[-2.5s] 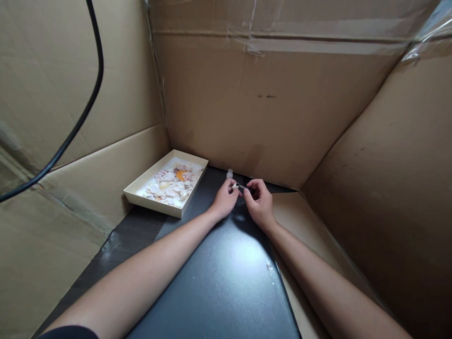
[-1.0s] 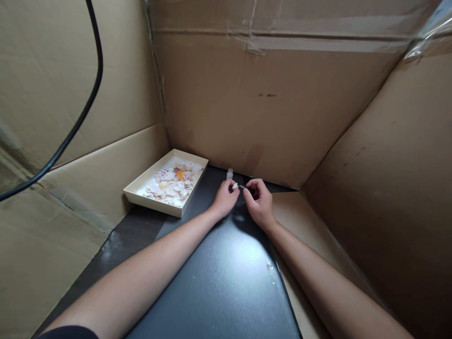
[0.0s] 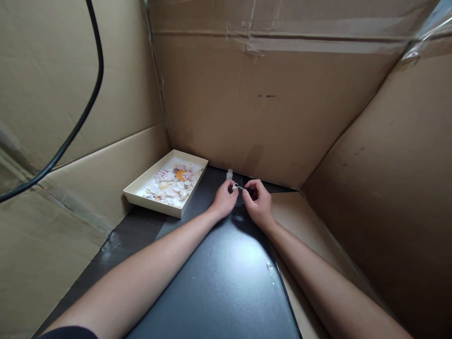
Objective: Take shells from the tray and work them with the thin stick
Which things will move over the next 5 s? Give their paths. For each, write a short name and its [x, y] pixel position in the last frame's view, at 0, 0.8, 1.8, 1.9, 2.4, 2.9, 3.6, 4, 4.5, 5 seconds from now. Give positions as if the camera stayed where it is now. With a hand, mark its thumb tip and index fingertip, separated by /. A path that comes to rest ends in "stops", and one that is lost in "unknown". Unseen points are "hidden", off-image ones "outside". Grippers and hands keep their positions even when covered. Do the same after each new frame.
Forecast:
left hand: [237, 188]/[236, 189] [237, 186]/[237, 188] [235, 185]/[238, 185] [235, 185]/[238, 185] [230, 184]/[233, 182] [229, 181]/[232, 183] [238, 186]/[235, 183] stops

